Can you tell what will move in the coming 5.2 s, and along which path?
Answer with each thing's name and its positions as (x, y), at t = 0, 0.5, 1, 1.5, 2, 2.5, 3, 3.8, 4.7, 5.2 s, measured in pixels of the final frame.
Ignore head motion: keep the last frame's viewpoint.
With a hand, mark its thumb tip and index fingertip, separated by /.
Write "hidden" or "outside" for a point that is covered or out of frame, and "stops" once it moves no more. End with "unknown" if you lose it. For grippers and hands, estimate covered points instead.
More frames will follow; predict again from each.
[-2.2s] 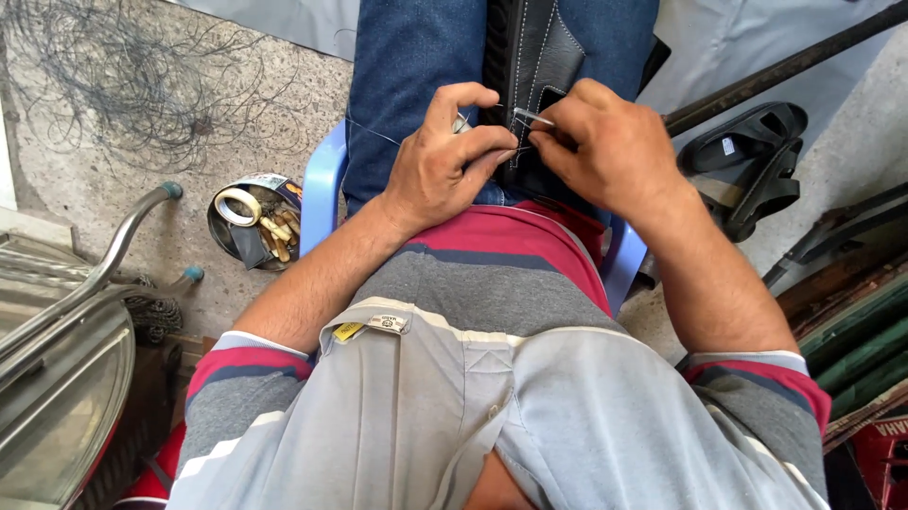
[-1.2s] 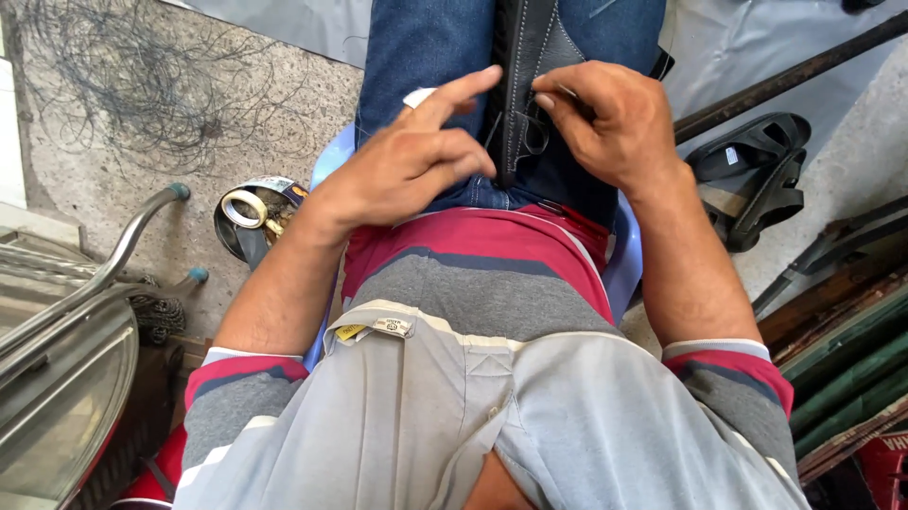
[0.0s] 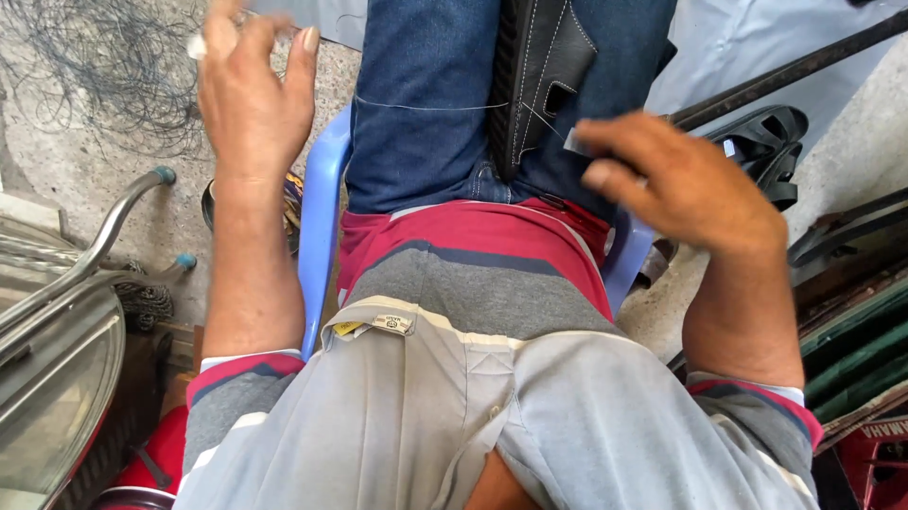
stitching awl with wooden handle: (582, 142) (553, 98) (554, 99) (540, 96) (527, 93) (538, 83) (550, 101) (631, 82) (575, 114) (587, 106)
black sandal with white stitching: (536, 71) (536, 62) (537, 63) (540, 66) (538, 63) (547, 43) (547, 43) (551, 64) (547, 59) (538, 36)
thin sewing thread: (499, 105) (535, 116) (535, 116) (535, 116) (535, 116) (506, 93) (527, 95) (579, 92) (548, 124) (542, 133)
left hand: (317, 31)/(307, 47) (510, 128)/(514, 30) (510, 127)/(517, 31) (515, 132)/(524, 34) (527, 136)/(531, 30) (497, 115)/(497, 73) (506, 110)/(518, 95) (514, 113)/(564, 59) (533, 144)/(536, 135) (509, 142)/(530, 107)
right hand: (592, 183)/(574, 136) (575, 100)/(540, 85) (574, 99)/(539, 84) (564, 109)/(537, 89) (548, 91)/(536, 89) (561, 96)/(540, 75) (562, 111)/(541, 78) (669, 117)/(640, 65) (563, 122)/(573, 121) outside/(899, 111)

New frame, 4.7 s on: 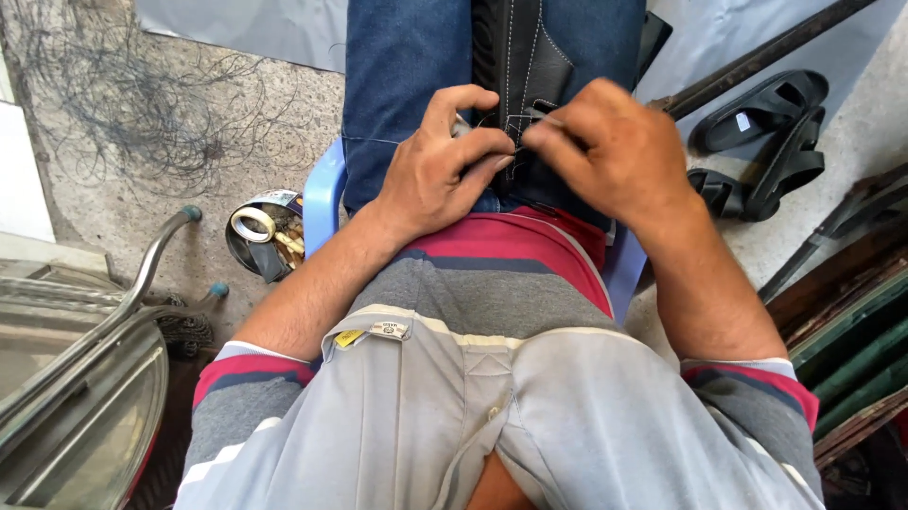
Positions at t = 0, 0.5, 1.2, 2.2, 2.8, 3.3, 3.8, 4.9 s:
black smartphone: (651, 42) (651, 42) (651, 42) (653, 39) (646, 51) (805, 11) (638, 110) (590, 122)
stitching awl with wooden handle: (548, 119) (557, 110) (572, 97) (646, 60) (646, 68) hidden hidden hidden
black sandal with white stitching: (516, 68) (501, 37) stops
thin sewing thread: (515, 136) (530, 136) (547, 114) hidden hidden hidden (421, 174) (421, 174)
left hand: (505, 156)/(506, 146) (483, 156)/(496, 121) (490, 178)/(492, 102) (267, 174)/(268, 203) (284, 103)/(279, 119) (673, 126)/(694, 103) (600, 172)/(622, 118) (544, 142)/(560, 121)
right hand: (536, 129)/(548, 126) outside (550, 88)/(551, 82) (622, 62)/(662, 55) (614, 61)/(656, 70) (745, 77)/outside (581, 202)/(691, 80) (636, 155)/(645, 112)

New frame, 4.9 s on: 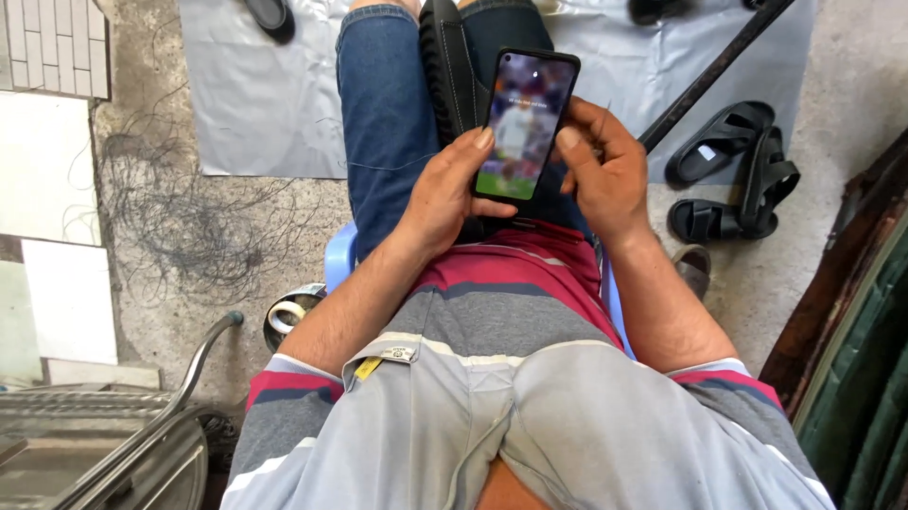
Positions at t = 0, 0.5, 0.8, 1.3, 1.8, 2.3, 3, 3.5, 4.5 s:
black smartphone: (526, 125) (535, 119) (521, 124) (504, 134) (520, 125) (482, 87) (493, 87) (502, 110) (461, 86)
stitching awl with wooden handle: hidden (611, 134) (597, 144) (575, 156) (592, 146) (562, 189) (557, 197) (584, 154) (541, 179)
left hand: (488, 136)/(503, 130) (506, 153)/(521, 134) (520, 170)/(509, 138) (504, 147)/(503, 140) (505, 170)/(506, 139) (438, 104)/(479, 90) (449, 103)/(478, 89) (464, 126)/(485, 109) (417, 101)/(464, 89)
right hand: (563, 134)/(562, 104) (577, 114)/(575, 93) (562, 124)/(560, 104) (540, 139)/(540, 124) (558, 128)/(558, 106) (539, 183)/(527, 166) (535, 186)/(514, 161) (560, 143)/(548, 106) (518, 169)/(494, 142)

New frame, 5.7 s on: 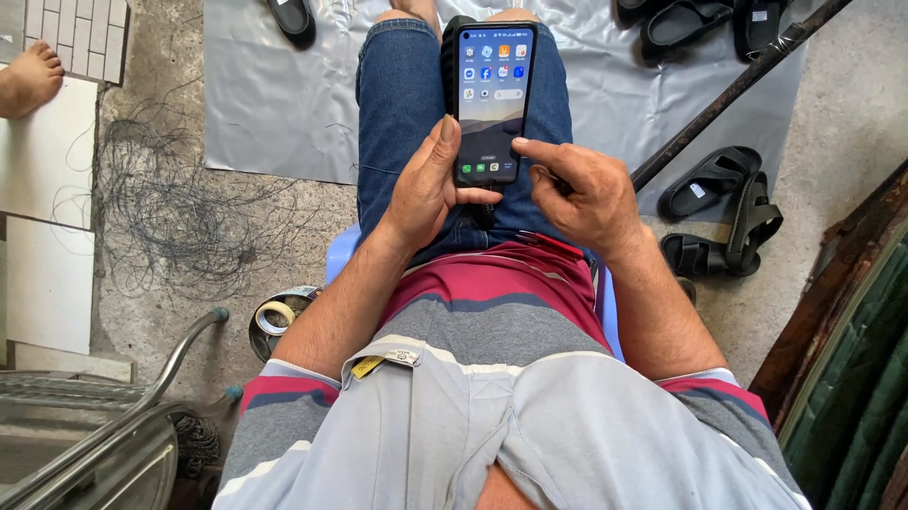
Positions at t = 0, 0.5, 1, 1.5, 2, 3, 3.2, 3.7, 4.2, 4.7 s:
black smartphone: (494, 103) (450, 123) (405, 116) (439, 86) (479, 103) (461, 90) (473, 104) (476, 112) (464, 105) (474, 105)
stitching awl with wooden handle: (560, 184) (558, 176) (538, 215) (522, 246) stops
left hand: (450, 123)/(481, 112) (414, 141)/(447, 125) (367, 137)/(405, 120) (395, 111)/(429, 98) (442, 123)/(475, 119) (439, 138)/(454, 106) (448, 151)/(460, 118) (453, 163)/(465, 125) (444, 163)/(453, 120) (451, 173)/(459, 116)
right hand: (539, 167)/(518, 143) (534, 167)/(518, 139) (489, 265)/(469, 247) (527, 179)/(513, 159) (512, 57)/(515, 14) (508, 94)/(507, 47) (512, 61)/(514, 24) (514, 74)/(507, 45) (508, 93)/(494, 56) (463, 109)/(489, 48)

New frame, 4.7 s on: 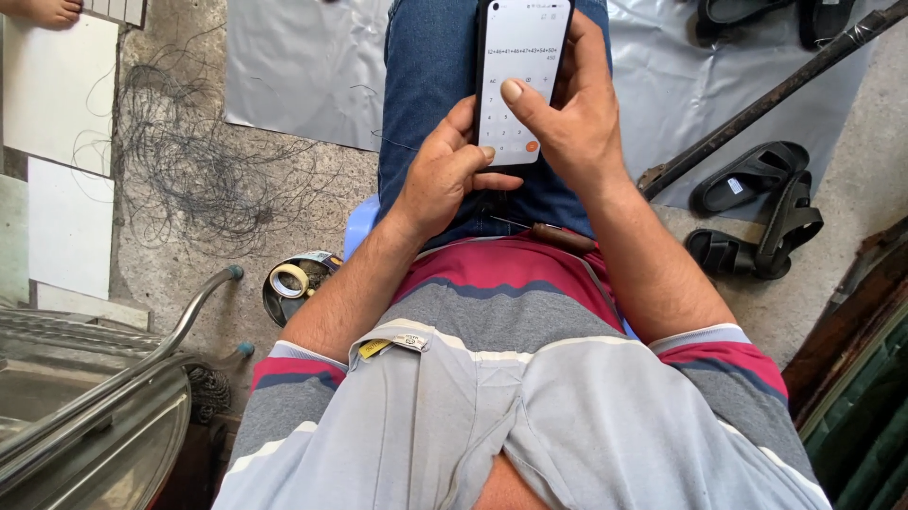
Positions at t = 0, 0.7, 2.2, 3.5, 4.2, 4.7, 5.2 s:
black smartphone: (521, 81) (512, 74) (506, 76) stops
right hand: (510, 86)/(546, 17) (499, 125)/(537, 49) (526, 123)/(536, 57) (531, 125)/(543, 63) (524, 127)/(540, 65) (491, 126)/(542, 54) (503, 123)/(529, 62)

